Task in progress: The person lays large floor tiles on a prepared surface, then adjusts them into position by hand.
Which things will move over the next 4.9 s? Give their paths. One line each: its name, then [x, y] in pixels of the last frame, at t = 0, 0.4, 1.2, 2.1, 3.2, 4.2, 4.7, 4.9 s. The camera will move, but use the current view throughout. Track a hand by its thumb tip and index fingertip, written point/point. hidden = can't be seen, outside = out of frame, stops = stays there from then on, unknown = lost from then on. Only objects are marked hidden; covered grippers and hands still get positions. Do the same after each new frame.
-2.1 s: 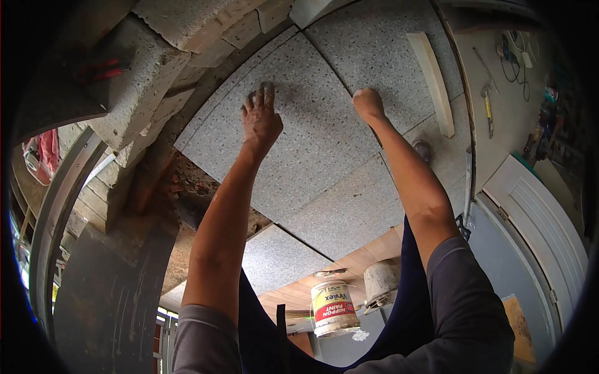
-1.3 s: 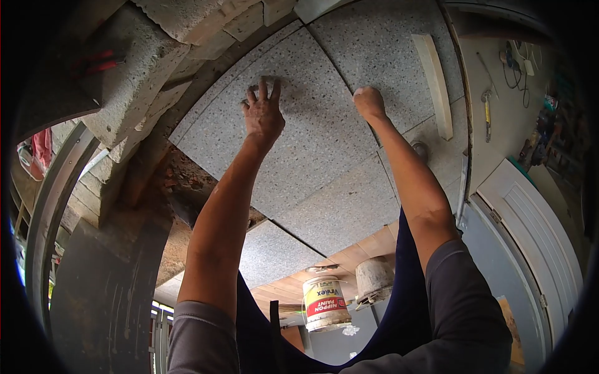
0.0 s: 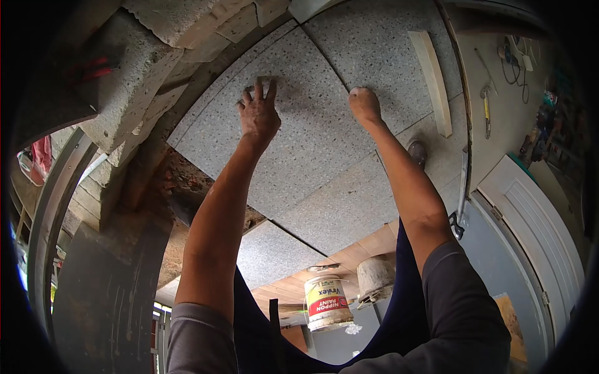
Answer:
left hand: [266, 110]/[275, 81] [266, 110]/[274, 81] [267, 111]/[274, 81] [212, 162]/[190, 160] [207, 165]/[195, 163] [210, 167]/[196, 165] [205, 179]/[190, 171] [206, 171]/[194, 165]
right hand: [353, 93]/[353, 96] [351, 94]/[351, 96] [350, 93]/[351, 96] [348, 92]/[349, 93] [343, 88]/[345, 87] [338, 85]/[342, 84] [352, 94]/[357, 92] [343, 86]/[348, 85]

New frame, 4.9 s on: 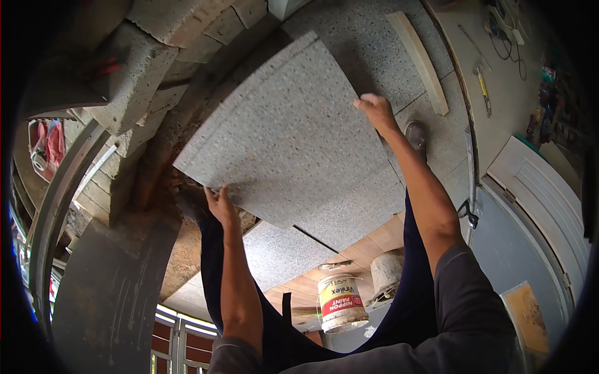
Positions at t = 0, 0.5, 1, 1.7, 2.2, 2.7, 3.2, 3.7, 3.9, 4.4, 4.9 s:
large grey speckled terrazzo tile: [288, 145] [319, 175] [330, 190] [331, 195] [332, 196] [338, 194] stops
left hand: [224, 187]/[212, 180] [274, 209]/[258, 207] [296, 214]/[282, 217] [300, 215]/[284, 216] [300, 220]/[290, 221] [305, 145]/[291, 130] unknown
right hand: [357, 102]/[362, 100] [372, 142]/[377, 142] [375, 158]/[379, 157] [379, 166]/[382, 166] [378, 172]/[379, 174] [463, 161]/[460, 161] [518, 148]/[515, 148] [523, 193]/[520, 192] [524, 198]/[521, 192] [505, 217]/[504, 207] [345, 201]/[342, 192]

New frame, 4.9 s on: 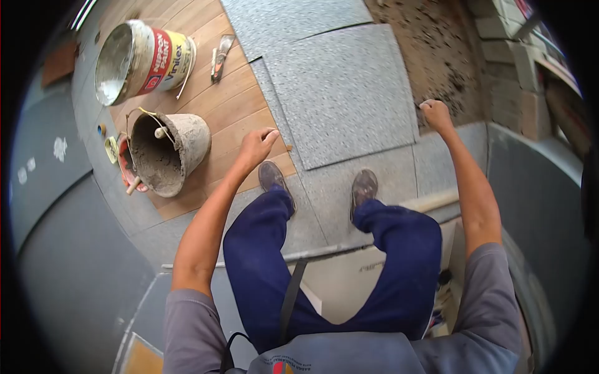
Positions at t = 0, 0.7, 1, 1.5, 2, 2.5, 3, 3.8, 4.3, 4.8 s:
large grey speckled terrazzo tile: [339, 93] [345, 99] [345, 102] [354, 96] [352, 90] [341, 93] [338, 94] [339, 91] [342, 95] [349, 117]
left hand: [277, 132]/[274, 131] [278, 104]/[281, 105] [278, 103]/[282, 102] [287, 146]/[285, 138] [269, 128]/[266, 122] [289, 123]/[284, 116] [291, 127]/[283, 119] [288, 127]/[284, 117] [289, 127]/[287, 118] [287, 130]/[290, 121]
right hand: [422, 103]/[423, 104] [401, 75]/[408, 75] [398, 72]/[407, 73] [399, 74]/[408, 75] [397, 73]/[404, 76] [396, 73]/[403, 75] [396, 74]/[401, 77] [397, 73]/[403, 76] [400, 74]/[408, 78] [404, 75]/[411, 75]

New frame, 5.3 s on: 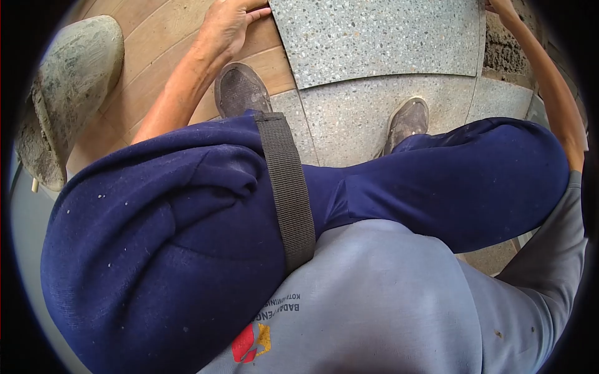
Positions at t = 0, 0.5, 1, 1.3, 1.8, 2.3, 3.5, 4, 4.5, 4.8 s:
large grey speckled terrazzo tile: [379, 17] [379, 24] [383, 25] [387, 23] [373, 4] outside outside outside outside outside
left hand: outside outside outside [282, 6]/outside outside [265, 1]/outside outside outside outside outside
right hand: outside outside [492, 20]/[491, 12] [490, 29]/[485, 25] [487, 31]/[483, 34] [478, 30]/[478, 28] [496, 28]/[491, 29] [494, 26]/[490, 26] [495, 53]/[491, 57] [492, 71]/[487, 73]

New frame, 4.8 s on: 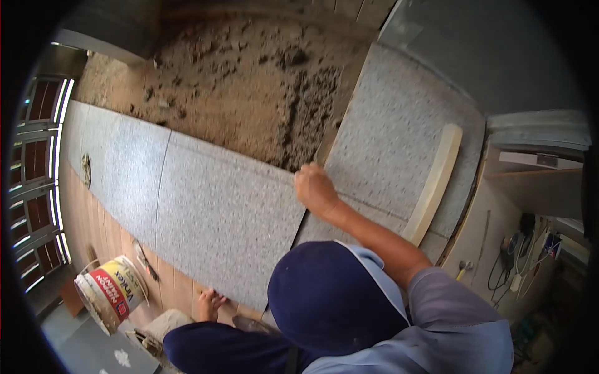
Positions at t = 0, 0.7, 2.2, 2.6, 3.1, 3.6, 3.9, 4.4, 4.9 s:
large grey speckled terrazzo tile: [225, 215] [225, 219] [218, 226] stops
left hand: [210, 290]/[212, 291] [211, 290]/[213, 291] [138, 373]/[147, 373] outside unknown
right hand: [299, 179]/[304, 183] [300, 181]/[303, 181] [386, 317]/[404, 300] outside unknown

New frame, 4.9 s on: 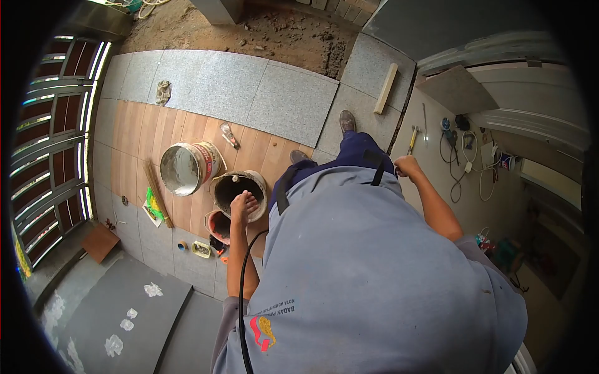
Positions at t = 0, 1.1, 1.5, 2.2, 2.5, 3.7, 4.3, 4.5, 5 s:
left hand: [245, 191]/[250, 194] [251, 185]/[255, 189] [250, 187]/[253, 192] [281, 182]/[285, 186] [278, 165]/[282, 171] [256, 178]/[259, 183] [292, 135]/[296, 143] [308, 128]/[309, 137] [266, 59]/[270, 66]
right hand: [398, 170]/[397, 169] [398, 177]/[397, 177] [400, 168]/[399, 173] [410, 128]/[411, 133] [411, 151]/[412, 151] [401, 176]/[402, 175] [418, 123]/[420, 127] [431, 65]/[429, 67] outside

